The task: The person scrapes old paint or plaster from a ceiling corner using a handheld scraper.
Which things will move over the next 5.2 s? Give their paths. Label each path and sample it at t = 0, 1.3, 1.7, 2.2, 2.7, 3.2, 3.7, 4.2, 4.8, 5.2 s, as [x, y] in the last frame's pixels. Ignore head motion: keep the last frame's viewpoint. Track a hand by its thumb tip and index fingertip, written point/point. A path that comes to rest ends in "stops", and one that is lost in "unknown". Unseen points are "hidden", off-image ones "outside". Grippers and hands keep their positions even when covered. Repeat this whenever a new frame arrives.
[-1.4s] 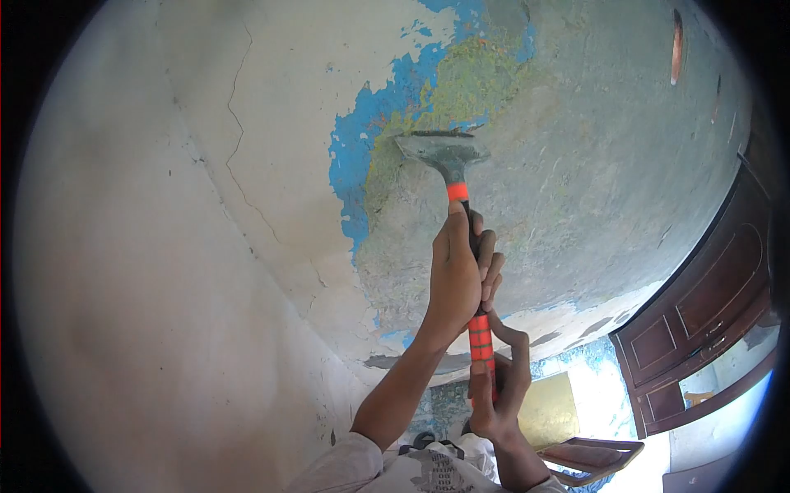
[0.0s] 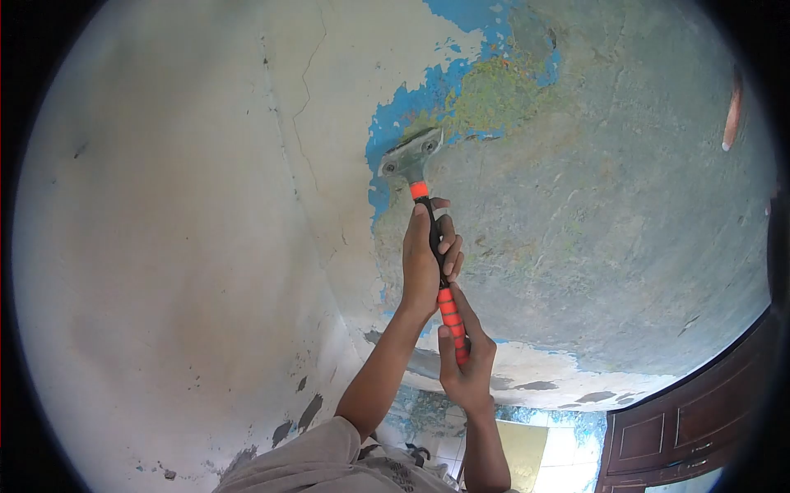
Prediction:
metal scraper with orange and black handle: [422, 200] [404, 193] [401, 178] [402, 189] [400, 192] [400, 177] [401, 185] [400, 188] [399, 183] [398, 176]
left hand: [418, 203]/[450, 207] [400, 206]/[428, 196] [399, 199]/[428, 188] [399, 201]/[427, 191] [398, 203]/[426, 195] [396, 196]/[424, 188] [398, 198]/[425, 191] [397, 199]/[426, 192] [395, 196]/[425, 189] [396, 192]/[425, 186]
right hand: [446, 328]/[456, 289] [405, 335]/[425, 301] [410, 326]/[428, 294] [406, 328]/[424, 296] [403, 333]/[421, 299] [402, 325]/[421, 294] stops

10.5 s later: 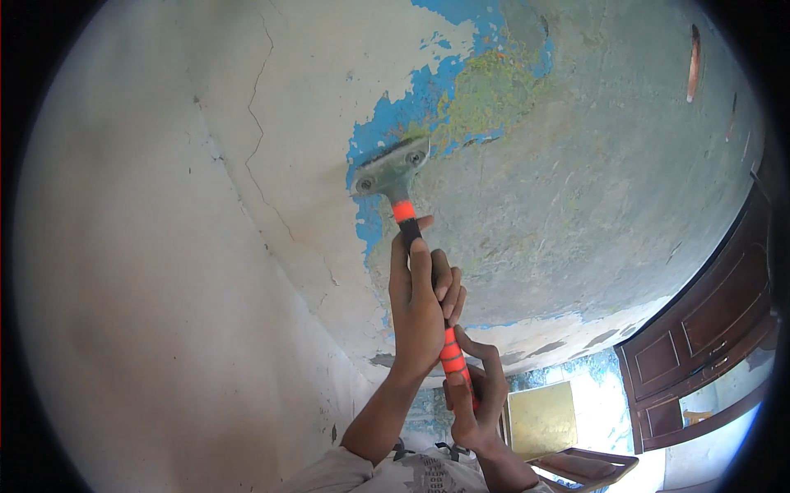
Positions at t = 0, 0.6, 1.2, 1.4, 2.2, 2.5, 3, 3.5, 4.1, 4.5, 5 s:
metal scraper with orange and black handle: [407, 221] [407, 220] [411, 222] [410, 213] [411, 210] [413, 212] [418, 222] [420, 217] [418, 213] [420, 222] [414, 203]
left hand: [420, 238]/[439, 219] [421, 238]/[438, 220] [425, 238]/[441, 219] [425, 237]/[443, 219] [427, 234]/[445, 215] [429, 234]/[446, 217] [433, 240]/[449, 222] [436, 239]/[451, 223] [434, 234]/[450, 218] [436, 237]/[452, 223] [432, 226]/[450, 210]

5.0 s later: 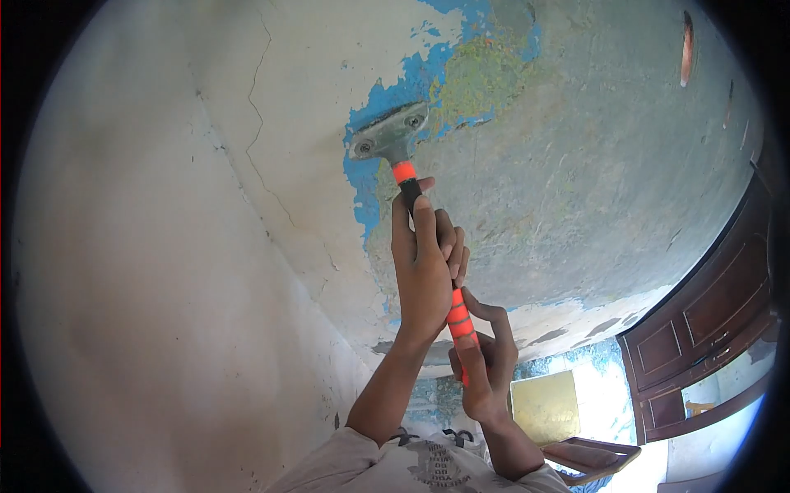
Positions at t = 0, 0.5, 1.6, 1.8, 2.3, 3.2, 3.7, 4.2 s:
metal scraper with orange and black handle: [407, 181] [412, 192] [410, 192] [410, 183] [408, 198] stops
left hand: [424, 201]/[442, 188] [426, 203]/[443, 190] [426, 209]/[442, 197] [425, 200]/[442, 188] [424, 211]/[441, 200] [426, 210]/[443, 198] [423, 217]/[441, 206] [419, 213]/[438, 202]

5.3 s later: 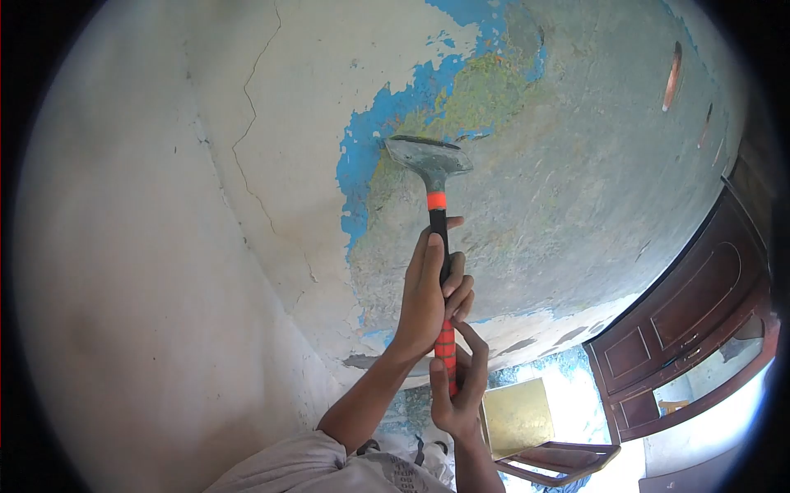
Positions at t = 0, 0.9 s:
metal scraper with orange and black handle: [437, 211] [455, 199]
left hand: [435, 232]/[464, 221] [452, 222]/[481, 216]

